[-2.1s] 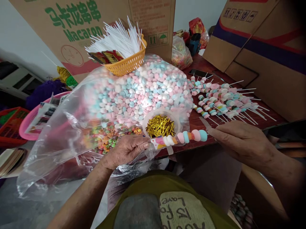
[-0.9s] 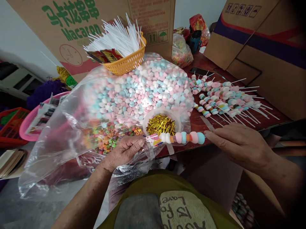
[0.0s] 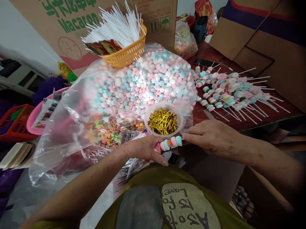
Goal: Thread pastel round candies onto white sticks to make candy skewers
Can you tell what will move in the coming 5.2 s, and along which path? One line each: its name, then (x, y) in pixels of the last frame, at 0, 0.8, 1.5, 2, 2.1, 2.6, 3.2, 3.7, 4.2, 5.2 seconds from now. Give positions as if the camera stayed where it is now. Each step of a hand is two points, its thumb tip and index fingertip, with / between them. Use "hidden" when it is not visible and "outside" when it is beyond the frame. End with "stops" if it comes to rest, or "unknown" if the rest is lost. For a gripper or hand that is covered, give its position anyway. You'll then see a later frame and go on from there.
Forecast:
pastel candy skewer: (166, 144) (160, 145) (154, 136) (146, 141) (145, 145) (141, 144) (132, 158) (131, 154) (130, 151) (139, 147)
clear printed candy sleeve: (156, 147) (148, 151) (154, 137) (148, 141) (147, 144) (141, 144) (132, 158) (131, 153) (130, 150) (139, 147)
left hand: (171, 166)/(174, 150) (144, 171)/(146, 164) (156, 143)/(150, 136) (154, 152)/(159, 141) (148, 155)/(151, 156) (149, 136)/(148, 146) (146, 149)/(143, 156) (145, 152)/(147, 154) (135, 136)/(134, 137) (141, 135)/(146, 134)
right hand: (190, 138)/(184, 141) (188, 139)/(178, 139) (168, 137)/(165, 139) (166, 135)/(169, 141) (167, 135)/(169, 140) (150, 139)/(152, 136) (144, 137)/(141, 140) (152, 154)/(155, 161) (150, 125)/(151, 128) (143, 134)/(135, 117)

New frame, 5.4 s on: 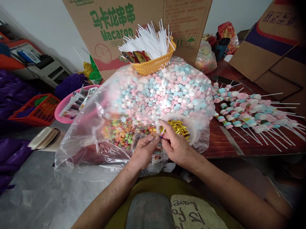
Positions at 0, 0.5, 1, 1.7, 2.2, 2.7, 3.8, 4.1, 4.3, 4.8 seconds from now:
pastel candy skewer: (156, 154) (155, 159) (153, 154) (146, 139) (125, 161) (111, 155) hidden hidden hidden hidden
clear printed candy sleeve: (156, 153) (155, 159) (153, 154) (146, 139) (125, 161) (111, 155) hidden hidden hidden hidden
gold twist tie: (160, 134) (158, 149) (157, 136) (155, 131) (126, 160) (132, 147) hidden hidden hidden hidden
clear printed candy sleeve: hidden hidden hidden hidden hidden hidden hidden hidden (156, 149) (183, 141)
left hand: (161, 138)/(163, 140) (158, 147)/(160, 134) (159, 135)/(156, 137) (155, 137)/(151, 131) unknown
right hand: (163, 139)/(159, 120) (158, 149)/(155, 150) (161, 142)/(159, 147) (160, 133)/(158, 139) (135, 151)/(138, 156) (135, 149)/(136, 153) unknown

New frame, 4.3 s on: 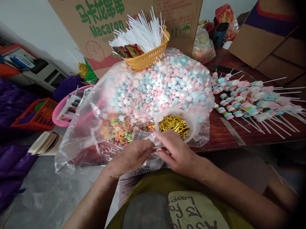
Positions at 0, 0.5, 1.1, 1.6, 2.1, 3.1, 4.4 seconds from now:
pastel candy skewer: (223, 112) (223, 112) (223, 112) (223, 112) (223, 112) (223, 111) (202, 143)
clear printed candy sleeve: (155, 146) (183, 136) (184, 134) (187, 137) (181, 132) (174, 134) (180, 148)
left hand: (152, 146)/(154, 153) (178, 141)/(177, 146) (180, 137)/(178, 143) (177, 140)/(177, 142) (173, 138)/(174, 141) (163, 139)/(169, 136) (170, 146)/(175, 149)
right hand: (165, 150)/(162, 142) (186, 134)/(186, 137) (190, 131)/(188, 127) (199, 121)/(205, 134) (186, 133)/(188, 136) (229, 118)/(230, 120) (235, 139)/(226, 138)

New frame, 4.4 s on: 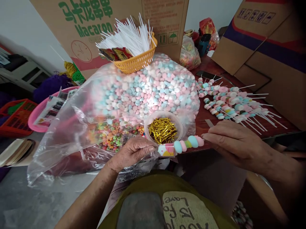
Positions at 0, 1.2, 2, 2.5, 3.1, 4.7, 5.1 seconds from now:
pastel candy skewer: (184, 145) (172, 146) (167, 145) (166, 157) (161, 141) (164, 147) (158, 146)
clear printed candy sleeve: (164, 151) (160, 148) (156, 147) (157, 160) (149, 140) (157, 148) (155, 147)
left hand: (154, 150)/(160, 152) (160, 151)/(155, 146) (165, 166)/(166, 137) (163, 190)/(179, 162) (145, 155)/(150, 138) (162, 163)/(159, 157) (164, 161)/(158, 149)
right hand: (212, 141)/(204, 140) (197, 145)/(191, 144) (190, 145)/(185, 147) (191, 154)/(183, 154) (182, 143)/(178, 145) (185, 146)/(180, 148) (179, 143)/(176, 147)

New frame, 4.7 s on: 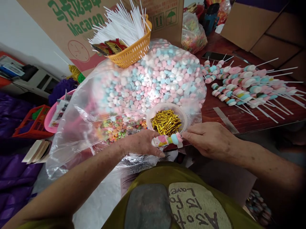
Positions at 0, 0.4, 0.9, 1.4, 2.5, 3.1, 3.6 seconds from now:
pastel candy skewer: (165, 141) (160, 139) (157, 138) (150, 158) hidden (138, 151) (150, 139)
clear printed candy sleeve: (160, 141) (158, 140) (159, 138) (150, 158) (157, 153) (138, 150) (150, 139)
left hand: (165, 156)/(162, 150) (167, 153)/(161, 142) (163, 152)/(166, 139) (165, 142)/(162, 150) (159, 161)/(156, 162) (141, 135)/(141, 135) (154, 124)/(152, 122)
right hand: (189, 138)/(183, 140) (182, 135)/(179, 139) (179, 135)/(175, 139) (171, 134)/(156, 123) (163, 156)/(164, 160) (155, 122)/(157, 125) (157, 124)/(152, 112)

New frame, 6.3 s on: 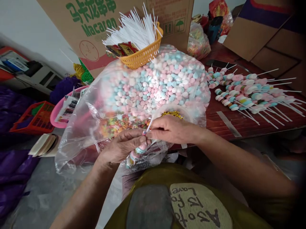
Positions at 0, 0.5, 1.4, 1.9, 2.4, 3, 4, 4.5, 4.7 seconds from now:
clear printed candy sleeve: hidden hidden (149, 130) (147, 123) (180, 124) (186, 119) (175, 110) (169, 111) (173, 112)
pastel candy skewer: (226, 103) (226, 103) (226, 103) (226, 103) (226, 103) (226, 103) hidden hidden (226, 93)
left hand: (145, 137)/(146, 141) (151, 131)/(147, 129) (148, 132)/(146, 130) (144, 126)/(145, 132) (177, 130)/(175, 134) (187, 121)/(182, 127) (168, 116)/(170, 119) (157, 118)/(163, 115) (160, 119)/(166, 117)

